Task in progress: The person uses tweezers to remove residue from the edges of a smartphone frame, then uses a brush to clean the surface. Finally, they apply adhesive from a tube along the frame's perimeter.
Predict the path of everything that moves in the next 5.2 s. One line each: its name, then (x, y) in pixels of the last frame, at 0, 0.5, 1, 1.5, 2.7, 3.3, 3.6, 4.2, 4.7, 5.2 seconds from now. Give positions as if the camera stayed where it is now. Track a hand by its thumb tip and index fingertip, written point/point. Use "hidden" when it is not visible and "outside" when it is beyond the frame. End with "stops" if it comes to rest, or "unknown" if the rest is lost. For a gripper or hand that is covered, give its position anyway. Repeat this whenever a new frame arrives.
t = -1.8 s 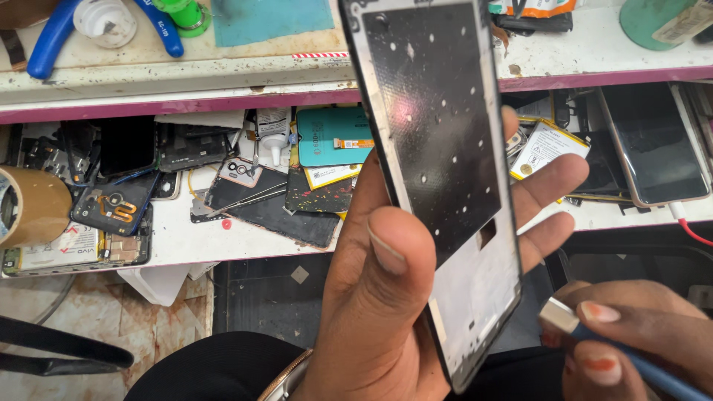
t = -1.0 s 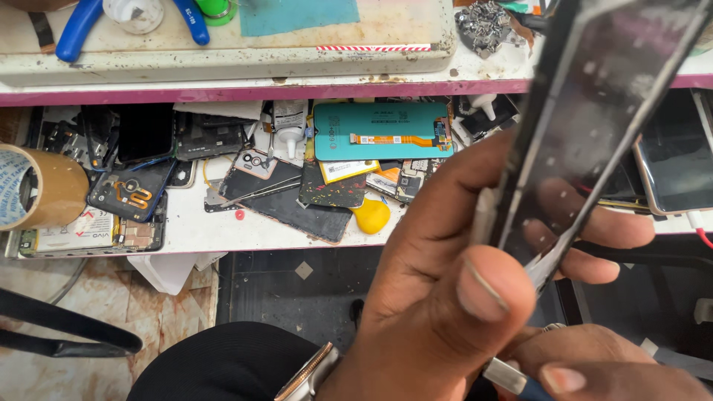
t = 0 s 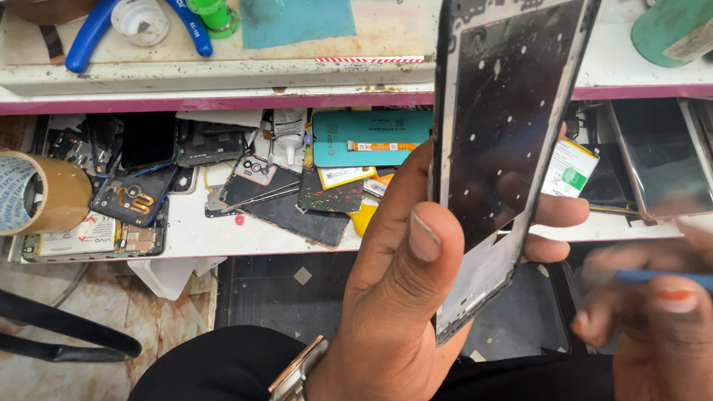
smartphone frame without screen: (504, 156) (531, 158) (556, 166) (562, 166) (540, 167) (569, 173) (551, 184) (530, 178) (545, 179) (587, 191)
small blue-handled brush: (663, 278) (648, 282) (630, 287) (607, 347) (592, 334) (601, 357) (593, 373) (555, 391) (572, 367) (588, 400)
left hand: (422, 208)/(501, 126) (470, 226)/(508, 155) (494, 226)/(534, 161) (509, 261)/(523, 163) (476, 233)/(510, 158) (510, 276)/(527, 176) (481, 252)/(517, 175) (473, 255)/(507, 170) (485, 272)/(514, 177) (513, 300)/(535, 184)
right hand: (684, 298)/(664, 251) (709, 333)/(666, 306) (662, 334)/(651, 266) (589, 283)/(570, 268) (605, 334)/(579, 300) (538, 316)/(542, 296) (563, 383)/(541, 329) (529, 381)/(495, 368) (532, 352)/(508, 348) (513, 360)/(494, 358)

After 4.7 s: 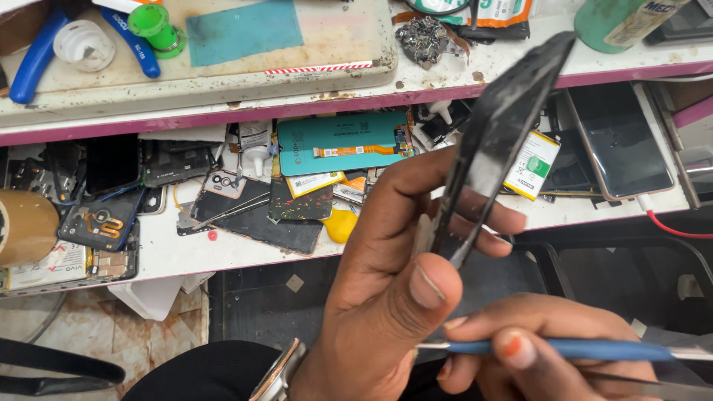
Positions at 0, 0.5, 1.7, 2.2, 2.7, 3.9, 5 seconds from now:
smartphone frame without screen: (488, 173) (522, 182) (538, 183) (503, 170) (522, 182) (431, 160) (509, 153)
small blue-handled brush: (551, 349) (564, 381) (596, 352) (584, 370) (578, 375) (583, 319) (557, 307)
metal tweezers: (646, 384) hidden hidden hidden hidden hidden (645, 303)
left hand: (424, 271)/(470, 171) (444, 297)/(488, 177) (455, 295)/(492, 176) (437, 274)/(479, 171) (452, 273)/(496, 170) (352, 177)/(447, 132) (407, 285)/(478, 176)
right hand: (513, 338)/(491, 336) (490, 349)/(475, 348) (524, 323)/(509, 318) (508, 324)/(495, 319) (496, 329)/(480, 320) (554, 306)/(567, 280) (548, 303)/(512, 302)

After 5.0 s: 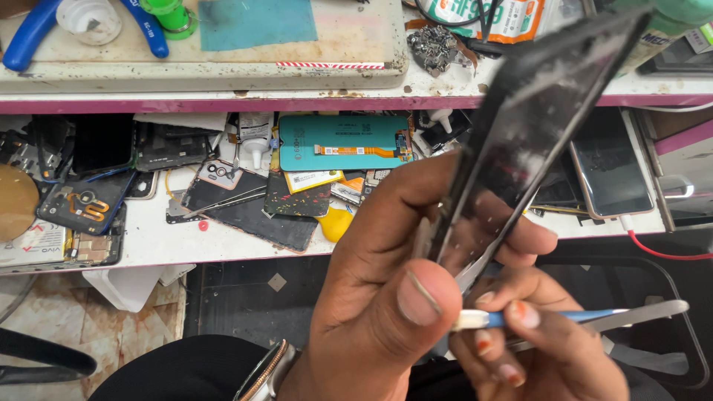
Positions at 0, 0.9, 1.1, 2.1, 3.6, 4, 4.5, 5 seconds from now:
smartphone frame without screen: (518, 162) (467, 173) (460, 174) (433, 159) (477, 138) (482, 147) (411, 165) (377, 155)
small blue-handled brush: (540, 317) (584, 271) (543, 246) hidden hidden hidden (432, 314) (432, 314)
metal tweezers: (624, 317) (595, 271) (551, 274) (585, 297) (555, 352) (555, 335) (539, 340) (539, 344)
left hand: (417, 281)/(480, 184) (378, 224)/(457, 146) (374, 234)/(451, 143) (324, 192)/(457, 141) (386, 291)/(456, 163) (394, 276)/(455, 169) (317, 205)/(424, 146) (281, 164)/(426, 144)
right hand: (532, 313)/(498, 310) (514, 269)/(498, 231) (486, 283)/(481, 220) (681, 284)/(577, 289) (492, 327)/(497, 313) (503, 307)/(503, 299) (506, 319)/(502, 317) (510, 339)/(517, 308)

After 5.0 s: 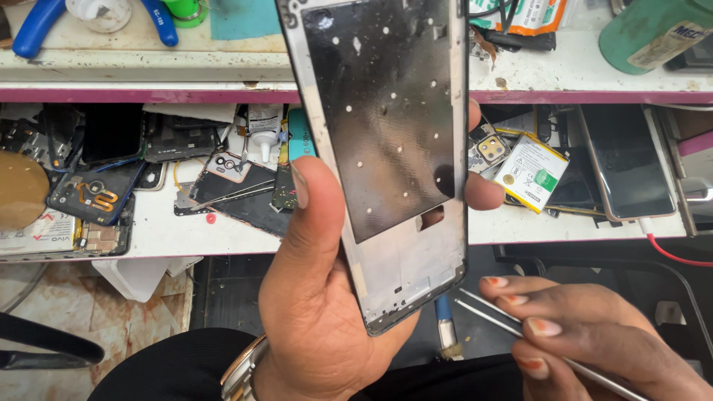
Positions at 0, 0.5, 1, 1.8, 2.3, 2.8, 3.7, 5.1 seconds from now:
smartphone frame without screen: (390, 150) (405, 149) (409, 155) (414, 169) (405, 157) (393, 154) (397, 154) (478, 159)
metal tweezers: (551, 350) (526, 336) (507, 321) (527, 315) (572, 328) (588, 325) (609, 302) (584, 321)
left hand: (291, 157)/(441, 140) (317, 179)/(427, 147) (324, 183)/(429, 114) (327, 166)/(457, 150) (312, 164)/(448, 146) (304, 160)/(444, 130) (309, 162)/(437, 117) (377, 220)/(467, 147)
right hand: (521, 343)/(530, 311) (501, 321)/(514, 311) (491, 310)/(502, 299) (518, 334)/(518, 309) (566, 302)/(550, 287) (549, 292)/(553, 291) (571, 307)/(566, 259) (538, 315)/(549, 304)

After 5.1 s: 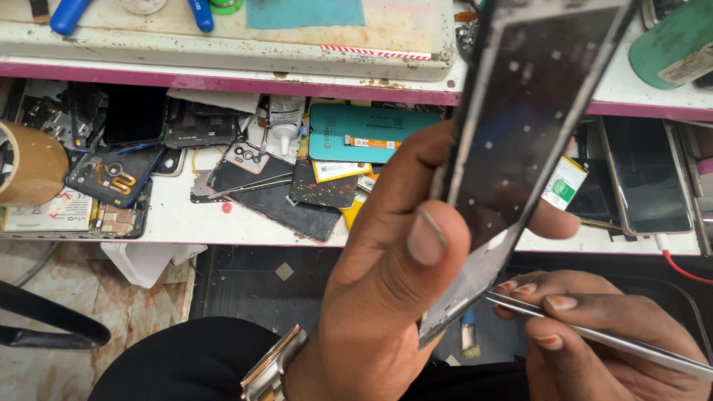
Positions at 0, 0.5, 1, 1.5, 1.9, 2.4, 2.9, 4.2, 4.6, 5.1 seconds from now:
smartphone frame without screen: (515, 162) (567, 166) (591, 176) (585, 177) (606, 187) (604, 190) (627, 196) (613, 224) (569, 194) (491, 182)
metal tweezers: (596, 334) (590, 346) (582, 373) (589, 372) (558, 390) (522, 394) hidden (464, 370) (443, 377) (446, 371)
left hand: (417, 214)/(496, 150) (454, 264)/(515, 181) (460, 291)/(519, 202) (464, 297)/(528, 193) (484, 308)/(536, 193) (482, 297)/(527, 176) (494, 332)/(544, 196) (492, 303)/(552, 242) (458, 228)/(544, 198) (379, 195)/(539, 236)
right hand: (549, 325)/(562, 315) (525, 341)/(530, 330) (503, 356)/(510, 349) (512, 343)/(523, 333) (490, 356)/(506, 328) (497, 367)/(511, 333) (486, 374)/(511, 344) (468, 367)/(488, 344) (451, 378)/(475, 378) (456, 374)/(476, 359)

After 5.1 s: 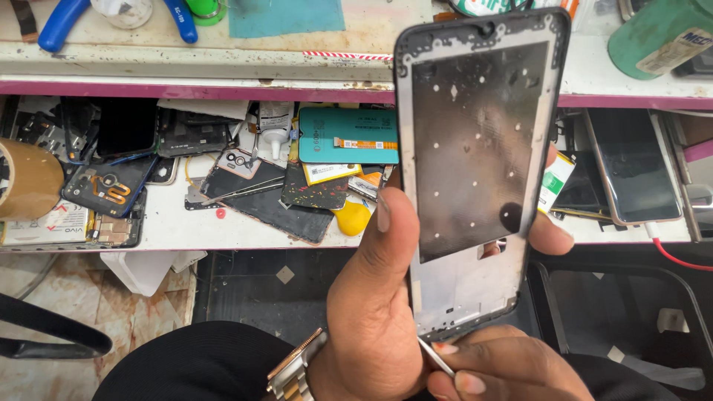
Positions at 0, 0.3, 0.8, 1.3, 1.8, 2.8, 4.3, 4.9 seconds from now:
smartphone frame without screen: (474, 178) (455, 166) (395, 146) (406, 177) (457, 204) (511, 267) (493, 278) (431, 238)
metal tweezers: (443, 365) (548, 365) (541, 332) (506, 345) (582, 307) (680, 257) (672, 236) (659, 219)
left hand: (365, 195)/(523, 229) (373, 177)/(478, 131) (316, 177)/(424, 118) (325, 183)/(433, 126) (438, 189)/(468, 175) (455, 218)/(529, 215) (451, 247)/(513, 229) (376, 205)/(438, 175)
right hand: (454, 368)/(473, 352) (622, 353)/(538, 327) (504, 305)/(512, 280) (440, 301)/(429, 307) outside (653, 276)/(670, 274) (681, 265)/(698, 255) (645, 260)/(680, 223)

